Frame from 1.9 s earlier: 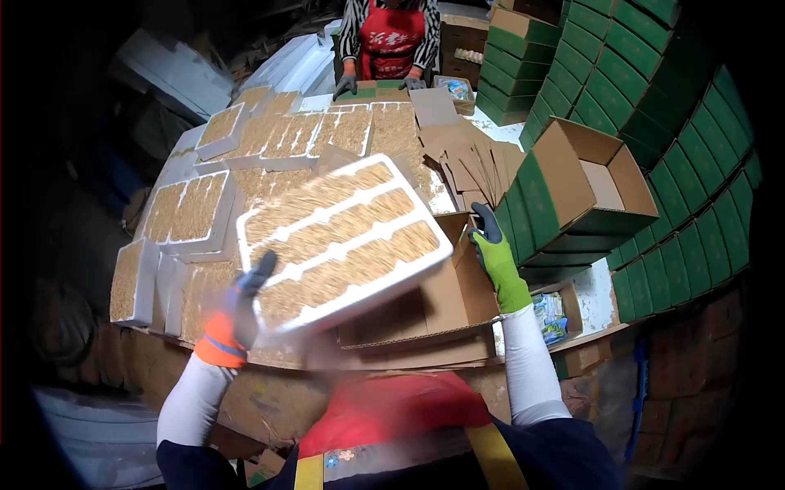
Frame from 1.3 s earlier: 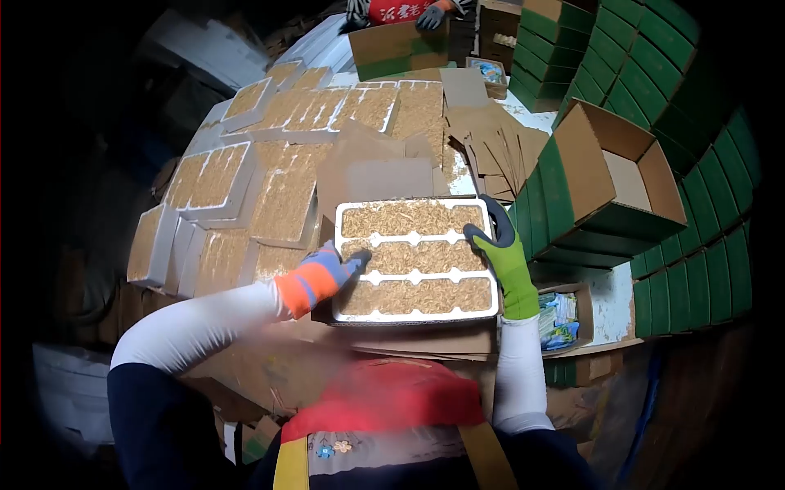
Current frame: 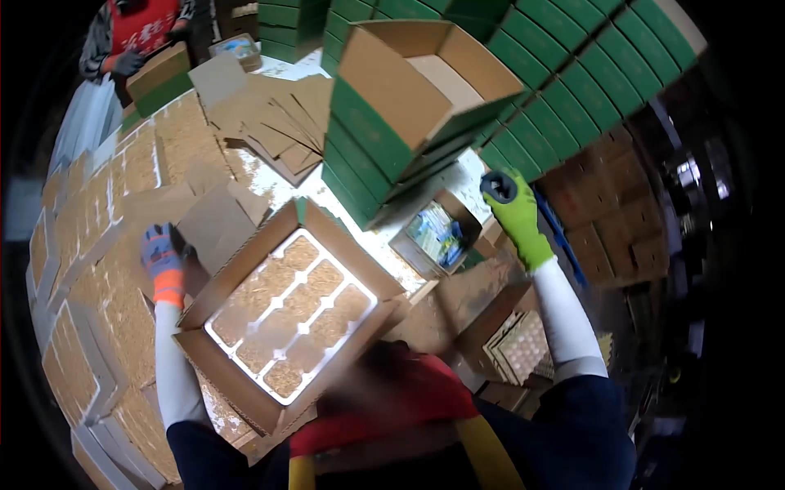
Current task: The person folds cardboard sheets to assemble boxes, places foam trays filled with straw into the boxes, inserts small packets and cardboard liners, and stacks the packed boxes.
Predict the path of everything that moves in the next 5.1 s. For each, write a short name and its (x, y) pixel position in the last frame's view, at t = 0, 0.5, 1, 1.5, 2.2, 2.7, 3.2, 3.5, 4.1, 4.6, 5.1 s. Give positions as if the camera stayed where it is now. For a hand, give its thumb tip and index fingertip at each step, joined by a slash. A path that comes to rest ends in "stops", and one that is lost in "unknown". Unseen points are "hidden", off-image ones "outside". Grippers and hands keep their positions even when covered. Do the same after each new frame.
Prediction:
green cardboard box: (288, 316) (288, 316) (288, 316) (288, 316) (279, 316) outside (455, 50) (439, 50) stops
cardboard liner sheet: (215, 229) (188, 243) (149, 289) (286, 324) (273, 327) (376, 7) (459, 42) hidden hidden hidden hidden
small packet: hidden (439, 212) (439, 189) hidden hidden hidden hidden hidden hidden hidden hidden
green cardboard box: hidden hidden hidden hidden hidden (344, 299) (344, 299) (292, 316) (218, 337) (206, 313) (242, 364)
left hand: (181, 249)/(167, 228) (157, 293)/(144, 275) (141, 379)/(126, 357) (309, 365)/(308, 353) (256, 344)/(217, 339) (270, 26)/(326, 45) (379, 46)/(368, 88) (193, 330)/(181, 330) (184, 380)/(147, 349) (247, 325)/(229, 300) outside/(222, 460)
right hand: (479, 196)/(489, 178) (431, 215)/(442, 204) (447, 201)/(450, 189) (402, 224)/(393, 209) (326, 282)/(325, 251) (550, 85)/(550, 69) (489, 108)/(499, 104) (468, 202)/(469, 182) (296, 300)/(277, 272) (224, 184)/(227, 181) (175, 274)/(180, 247)

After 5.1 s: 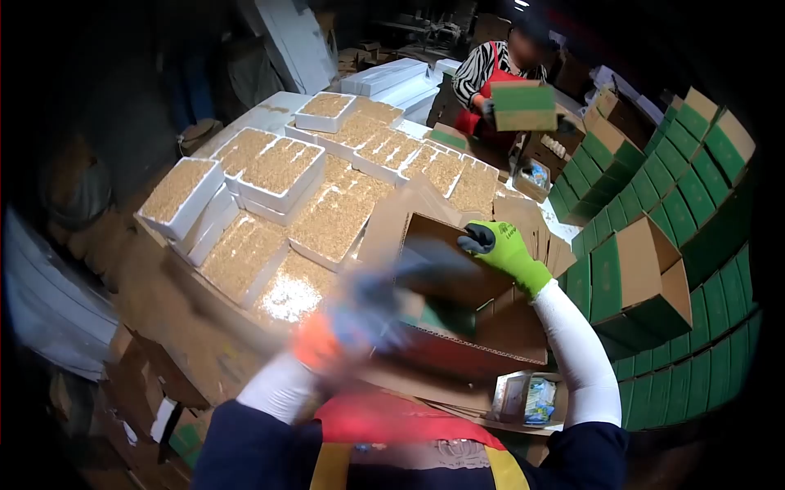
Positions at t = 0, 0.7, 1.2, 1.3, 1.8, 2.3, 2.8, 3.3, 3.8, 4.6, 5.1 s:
green cardboard box: (466, 300) (447, 296) (468, 310) (478, 273) (461, 326) (445, 347) (452, 353) (450, 333) (477, 364) (448, 345) (444, 343)
foam tray filled with straw: (331, 220) (331, 220) (331, 220) (331, 220) (331, 220) (331, 220) (330, 224) (327, 226) (456, 304) (456, 345) (432, 347)
left hand: (435, 338)/(466, 293) (437, 298)/(444, 275) (441, 294)/(404, 272) (445, 317)/(419, 261) (399, 315)/(396, 325) (374, 285)/(351, 279) (314, 236)/(304, 258) (267, 232)/(283, 229) (400, 317)/(396, 271) (420, 358)/(399, 293) (409, 297)/(426, 279)
right hand: (460, 243)/(475, 239) (481, 307)/(480, 279) (526, 302)/(526, 316) (538, 322)/(529, 326) (479, 386)/(490, 369) (498, 348)/(517, 323) (508, 345)/(517, 329) (508, 328)/(516, 311) (515, 324)/(519, 310) (503, 351)/(519, 323) (435, 381)/(429, 322)

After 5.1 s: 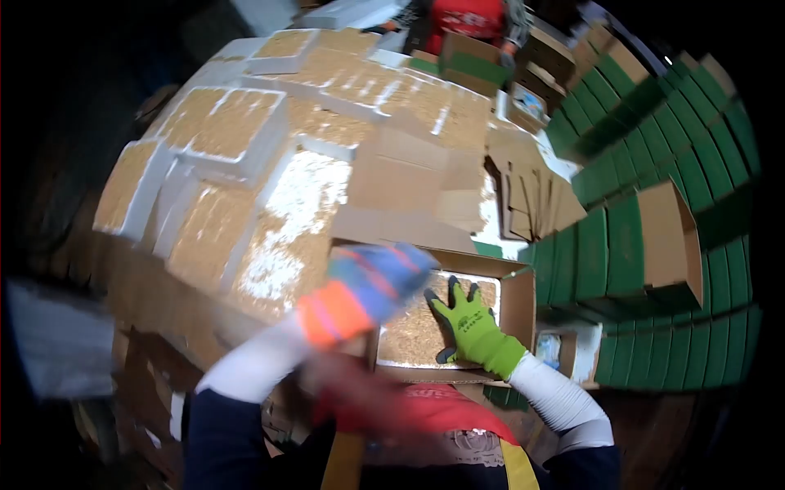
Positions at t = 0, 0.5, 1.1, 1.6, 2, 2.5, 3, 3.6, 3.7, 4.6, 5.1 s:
green cardboard box: (448, 318) (448, 318) (448, 318) (448, 318) (448, 318) (446, 300) (688, 187) (689, 233) stops
cardboard liner sheet: (399, 229) (395, 206) (457, 189) (451, 313) (464, 323) (444, 309) (705, 193) hidden hidden hidden hidden
green cardboard box: hidden hidden hidden hidden hidden hidden (446, 308) (446, 308) (446, 308) (443, 259) (465, 275)
left hand: (407, 284)/(427, 260) (348, 188)/(364, 170) (388, 187)/(416, 167) (427, 363)/(428, 356) (369, 318)/(382, 297) (391, 285)/(390, 280) (658, 168)/(647, 180) (622, 209)/(602, 203) (452, 211)/(437, 187) (455, 305)/(478, 266) (443, 312)/(464, 278)
right hand: (442, 361)/(430, 295) (586, 352)/(592, 349) (573, 345)/(586, 340) (573, 325)/(581, 312) (545, 328)/(547, 312) (502, 308)/(505, 292) (679, 299)/(686, 295) (672, 323)/(679, 322) (625, 340)/(636, 328) (528, 241)/(526, 221) (469, 206)/(477, 174)

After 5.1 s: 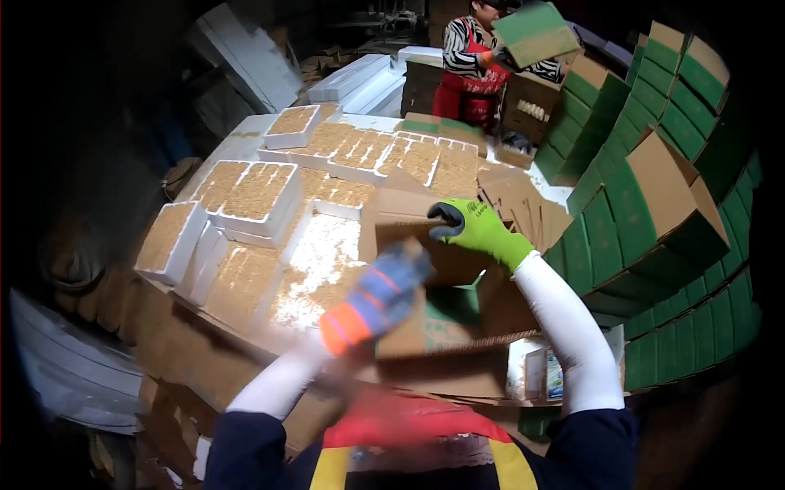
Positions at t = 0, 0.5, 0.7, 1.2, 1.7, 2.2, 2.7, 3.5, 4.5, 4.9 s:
green cardboard box: (454, 294) (454, 294) (445, 297) (461, 276) (427, 305) (417, 319) (418, 358) (427, 317) stops
foam tray filled with straw: (259, 192) (259, 192) (259, 192) (259, 192) (259, 192) (262, 210) (421, 262) (422, 314) (439, 321) (439, 321)
cardboard liner sheet: (399, 206) (399, 206) (399, 206) (399, 206) (399, 206) (399, 206) (399, 206) (399, 206) (427, 203) (440, 230)
small packet: hidden hidden hidden hidden hidden hidden hidden hidden (565, 363) (580, 309)
left hand: (428, 318)/(442, 288) (440, 307)/(444, 273) (435, 295)/(404, 250) (402, 314)/(371, 265) (394, 298)/(369, 282) (384, 290)/(367, 269) (376, 293)/(374, 270) (387, 227)/(386, 210) (391, 202)/(393, 189) (378, 253)/(404, 236)
right hand: (440, 231)/(445, 206) (472, 291)/(462, 260) (480, 232)/(485, 197) (505, 329)/(504, 317) (289, 176)/(294, 156) (278, 187)/(288, 183) (485, 272)/(490, 257) (468, 321)/(487, 318) (561, 364)/(577, 363) (567, 331)/(577, 321)

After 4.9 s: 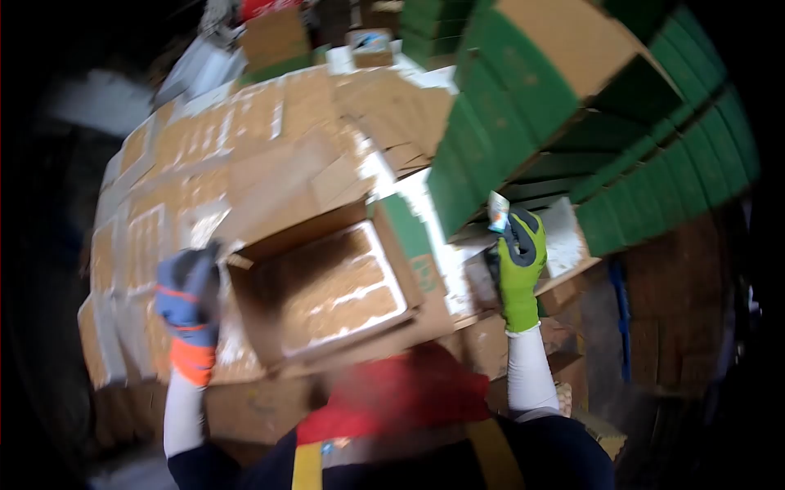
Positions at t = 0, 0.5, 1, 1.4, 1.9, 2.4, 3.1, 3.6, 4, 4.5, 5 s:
green cardboard box: (321, 288) (321, 288) (323, 289) (347, 37) (621, 24) (586, 5) stops
cardboard liner sheet: (270, 202) (311, 297) (322, 286) (283, 15) hidden hidden hidden hidden hidden hidden hidden
green cardboard box: hidden hidden hidden (352, 289) (352, 289) (352, 289) (302, 252) (274, 261) (263, 276) (302, 302) (312, 269)
left hand: (211, 276)/(219, 247) (293, 350)/(292, 331) (292, 302)/(253, 287) (278, 134)/(304, 122) outside/(529, 8) (259, 322)/(226, 322) (210, 294)/(214, 278) (187, 296)/(188, 273) (174, 325)/(161, 296) (318, 383)/(307, 361) (287, 316)/(284, 289)
right hand: (491, 245)/(499, 228) (434, 261)/(428, 238) (367, 274)/(387, 237) (642, 120)/(665, 88) (641, 112)/(651, 110) (437, 289)/(457, 264) (337, 241)/(336, 220) (314, 265)/(317, 228) (320, 264)/(305, 236) (281, 251)/(278, 225) (277, 244)/(250, 189)

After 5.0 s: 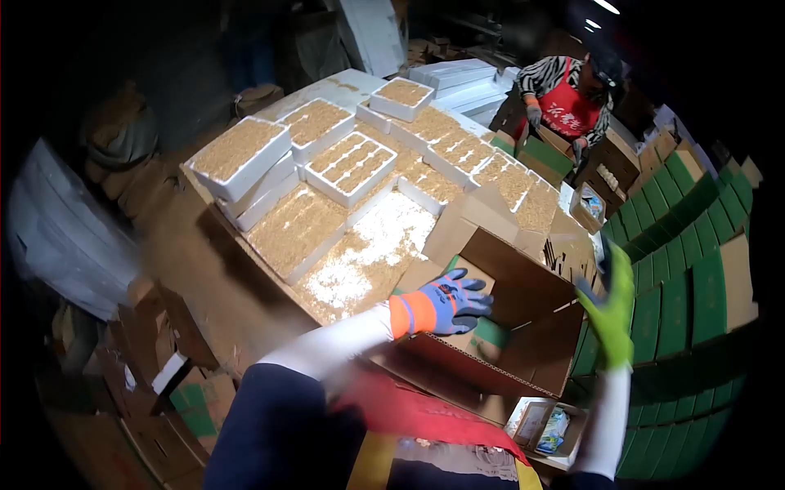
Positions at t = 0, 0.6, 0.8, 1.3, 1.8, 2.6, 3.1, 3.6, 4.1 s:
green cardboard box: (491, 318) (482, 319) (495, 334) (485, 330) (475, 348) (458, 376) (455, 377) (469, 330) (469, 330)
foam tray filled with straw: (240, 152) (240, 152) (240, 152) (240, 152) (244, 159) (505, 290) (494, 335) (450, 336) (426, 329)
cardboard liner sheet: (466, 227) (466, 227) (466, 227) (466, 227) (466, 227) (466, 227) (466, 227) (480, 236) (453, 219)
left hand: (469, 331)/(482, 314) (476, 289)/(442, 244) (486, 315)/(452, 274) (457, 311)/(433, 286) (455, 326)/(442, 302) (443, 305)/(453, 285) (439, 297)/(441, 274) (463, 247)/(448, 220) (440, 201)/(439, 190)
right hand: (559, 298)/(578, 261) (522, 317)/(546, 284) (570, 327)/(556, 352) (567, 311)/(575, 297) (275, 134)/(287, 136) (556, 283)/(559, 275) (549, 325)/(557, 318) (546, 346)/(546, 341) (562, 419)/(567, 424)

